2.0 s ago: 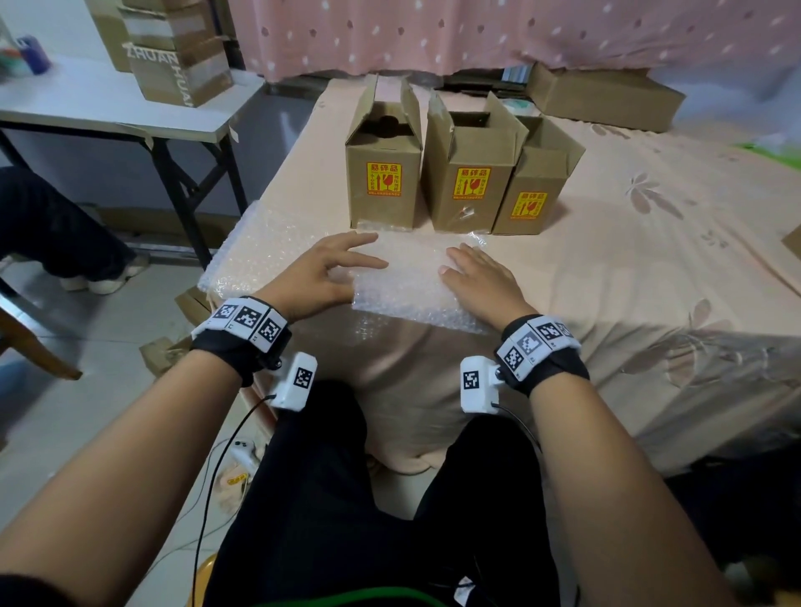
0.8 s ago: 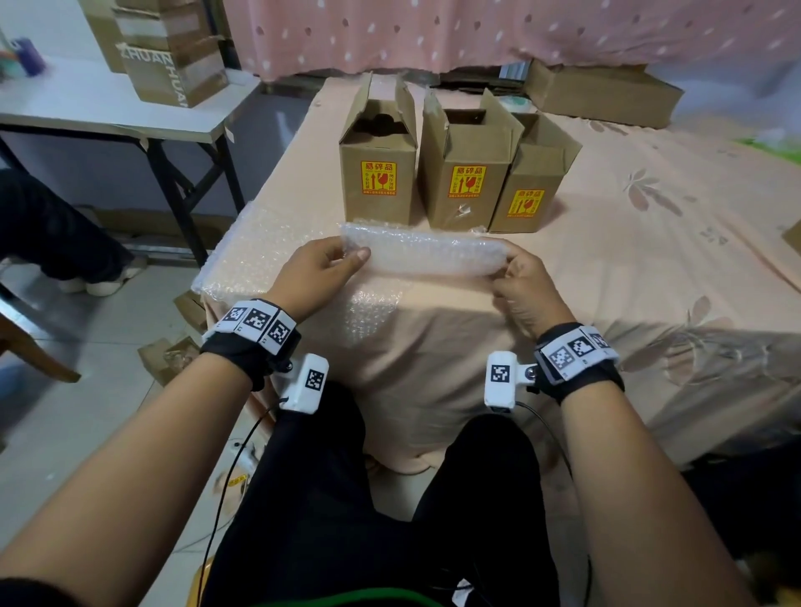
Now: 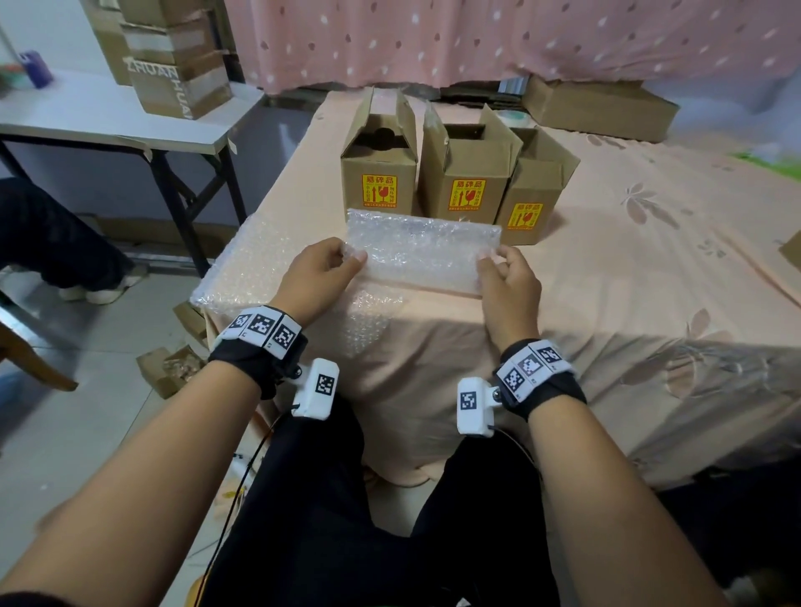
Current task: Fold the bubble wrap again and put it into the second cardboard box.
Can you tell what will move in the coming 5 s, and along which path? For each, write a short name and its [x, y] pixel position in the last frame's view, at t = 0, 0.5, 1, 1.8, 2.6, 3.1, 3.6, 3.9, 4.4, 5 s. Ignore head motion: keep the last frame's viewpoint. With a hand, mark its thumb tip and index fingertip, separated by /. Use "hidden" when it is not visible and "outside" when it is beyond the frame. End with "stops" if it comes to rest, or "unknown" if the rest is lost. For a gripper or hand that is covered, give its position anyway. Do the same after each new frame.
folded bubble wrap piece: [422, 252] [422, 261] [410, 260] [415, 263] [399, 261] [403, 262] [399, 264] [398, 262] [406, 267] [415, 267]
left hand: [365, 249]/[351, 272] [366, 249]/[351, 260] [366, 257]/[349, 236] [416, 279]/[412, 251] [395, 267]/[386, 244] [397, 267]/[393, 241] [394, 268]/[388, 245] [395, 266]/[391, 242] [374, 255]/[363, 245] [399, 271]/[404, 250]
right hand: [486, 254]/[486, 248] [481, 265]/[490, 245] [472, 263]/[469, 257] [434, 262]/[431, 243] [409, 267]/[411, 244] [414, 260]/[416, 241] [412, 263]/[411, 246] [413, 256]/[412, 244] [436, 266]/[436, 245] [438, 266]/[439, 243]

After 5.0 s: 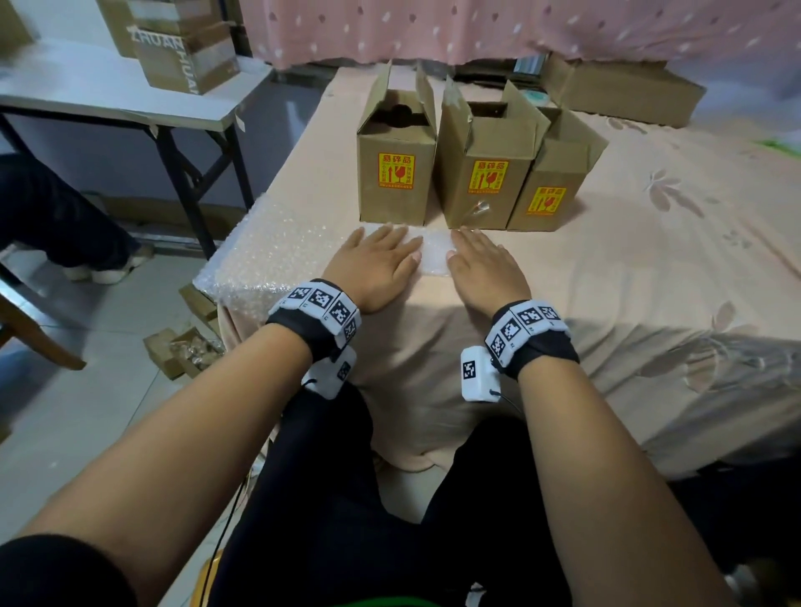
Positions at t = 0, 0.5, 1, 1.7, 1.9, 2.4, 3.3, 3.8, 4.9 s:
folded bubble wrap piece: [432, 252] [432, 250] [426, 248] [416, 246] stops
loose bubble wrap sheets: [275, 257] [275, 257] [275, 257] [275, 257] [257, 267] [270, 245] [276, 234] [278, 230] [289, 232]
left hand: [416, 255]/[421, 234] [416, 248]/[410, 227] [403, 247]/[383, 218] [366, 229]/[365, 207] [346, 245]/[303, 238] [331, 241]/[314, 254] [344, 264]/[329, 243] [335, 255]/[339, 229] [335, 250]/[347, 233]
right hand: [456, 251]/[456, 228] [458, 252]/[458, 228] [437, 274]/[444, 228] [435, 274]/[441, 237] stops

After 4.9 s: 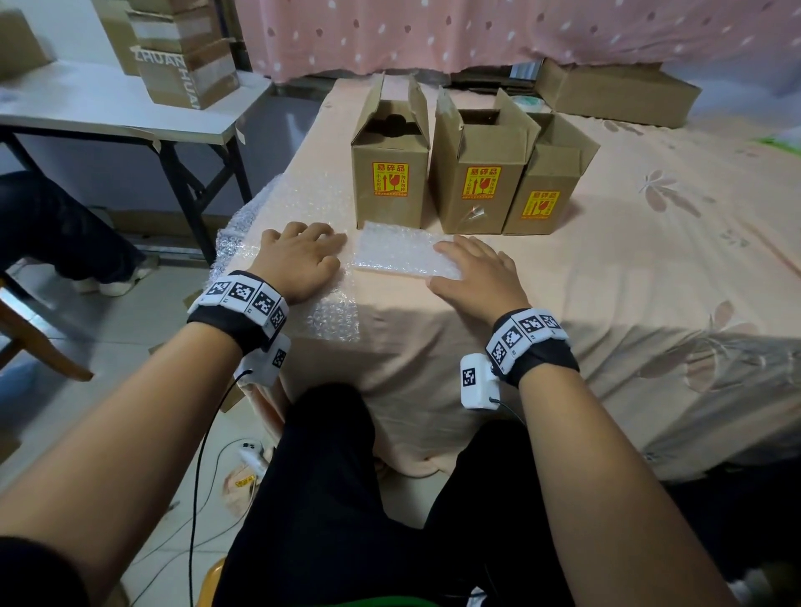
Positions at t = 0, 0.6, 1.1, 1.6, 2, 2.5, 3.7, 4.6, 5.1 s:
left hand: [332, 257]/[344, 240] [332, 257]/[348, 241] [340, 243]/[349, 238] [337, 241]/[335, 212] [339, 243]/[341, 233] [336, 243]/[337, 243] [332, 246]/[333, 247] [336, 253]/[337, 250] [342, 261]/[338, 232]

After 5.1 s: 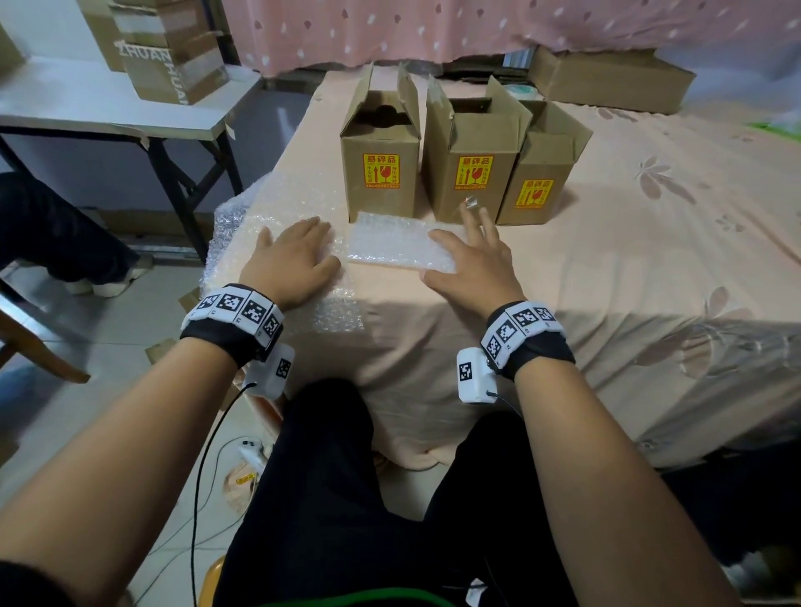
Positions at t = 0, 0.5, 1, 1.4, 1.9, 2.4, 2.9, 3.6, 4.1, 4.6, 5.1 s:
folded bubble wrap piece: [403, 243] [396, 240] [447, 178] [452, 163] outside [507, 8] [495, 27] [493, 70] [495, 90] [477, 98] [477, 108]
loose bubble wrap sheets: [278, 235] [265, 197] stops
medium cardboard box with fragile sticker: [472, 156] [472, 156] [472, 156] [472, 156] [472, 156] [472, 156] [472, 165] [473, 190] [470, 192] stops
left hand: [333, 255]/[328, 226] [357, 235]/[356, 229] [365, 193]/[380, 199] [434, 182]/[436, 183] [470, 44]/outside [488, 85]/[490, 56] [472, 131]/[487, 89] [486, 129]/[478, 115] [479, 130]/[466, 139] [478, 126]/[452, 77] [458, 145]/[450, 81]
right hand: [426, 274]/[431, 234] [425, 266]/[419, 236] [483, 193]/[470, 204] [457, 199]/[460, 176] [508, 20]/outside [497, 64]/[496, 50] [492, 91]/[491, 90] [496, 140]/[496, 132] [499, 124]/[487, 107] [471, 137]/[469, 129] [476, 118]/[486, 97]

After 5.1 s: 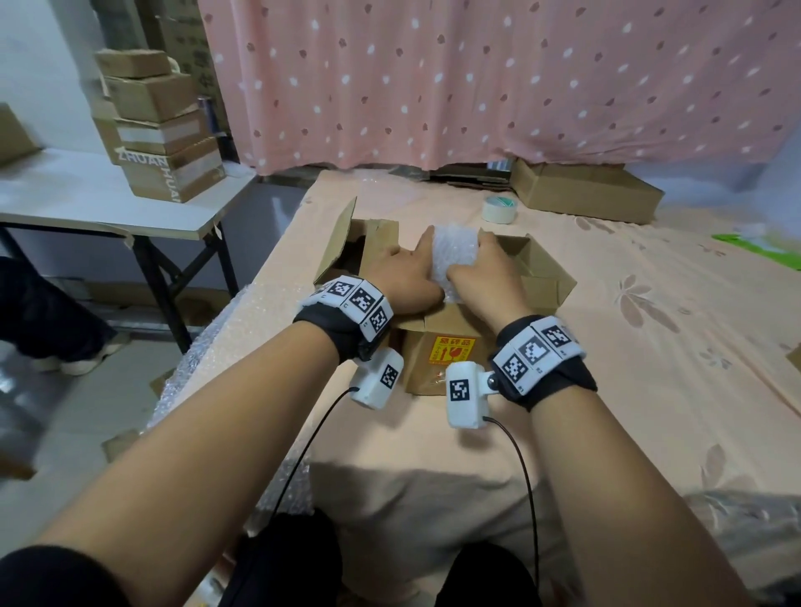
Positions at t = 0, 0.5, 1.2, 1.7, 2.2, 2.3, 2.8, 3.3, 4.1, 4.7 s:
folded bubble wrap piece: [454, 257] [452, 257] [450, 261] [453, 260] [449, 265] [451, 263] [452, 273] stops
left hand: [435, 290]/[428, 225] [452, 290]/[439, 227] [452, 289]/[442, 228] [451, 292]/[435, 259] [437, 285]/[440, 258] [442, 282]/[449, 258] [451, 284]/[440, 277] [440, 290]/[428, 283] [443, 298]/[427, 284] [447, 288]/[433, 279]
right hand: [452, 271]/[463, 247] [458, 274]/[468, 234] [456, 274]/[466, 239] [468, 278]/[474, 242] [456, 274]/[465, 249] [453, 265]/[457, 260] [469, 276]/[466, 237] [456, 276]/[462, 259] [450, 279]/[459, 252] [458, 275]/[451, 246]

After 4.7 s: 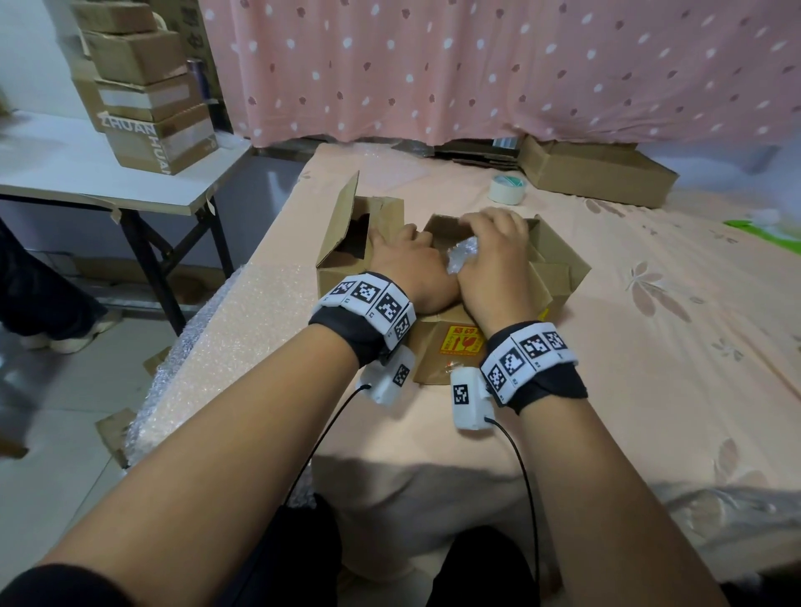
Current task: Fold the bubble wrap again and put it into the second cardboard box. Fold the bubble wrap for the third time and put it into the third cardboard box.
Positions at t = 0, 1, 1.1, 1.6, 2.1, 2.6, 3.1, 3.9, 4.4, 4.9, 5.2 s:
medium cardboard box with fragile sticker: [461, 319] [460, 319] [459, 318] [458, 317] [454, 316] [452, 316] [450, 317] [457, 323] [443, 304] [426, 280] [426, 280]
tall cardboard box with fragile sticker: [352, 244] [352, 244] [352, 244] [352, 244] [352, 244] [352, 244] [352, 244] [352, 244] [360, 277] stops
left hand: [457, 272]/[440, 262] [436, 272]/[433, 268] [436, 273]/[432, 269] [429, 259]/[435, 252] [427, 253]/[412, 230] [419, 244]/[415, 219] [418, 255]/[416, 251] [458, 276]/[457, 246] [393, 248]/[359, 243] [384, 242]/[362, 233] [387, 239]/[367, 238]
right hand: [469, 259]/[462, 226] [451, 262]/[451, 272] [453, 262]/[451, 267] [445, 275]/[438, 273] [445, 278]/[433, 278] [439, 267]/[439, 262] [457, 250]/[452, 229] [484, 280]/[466, 263] [437, 262]/[438, 272] [414, 240]/[417, 251] [416, 244]/[419, 253]

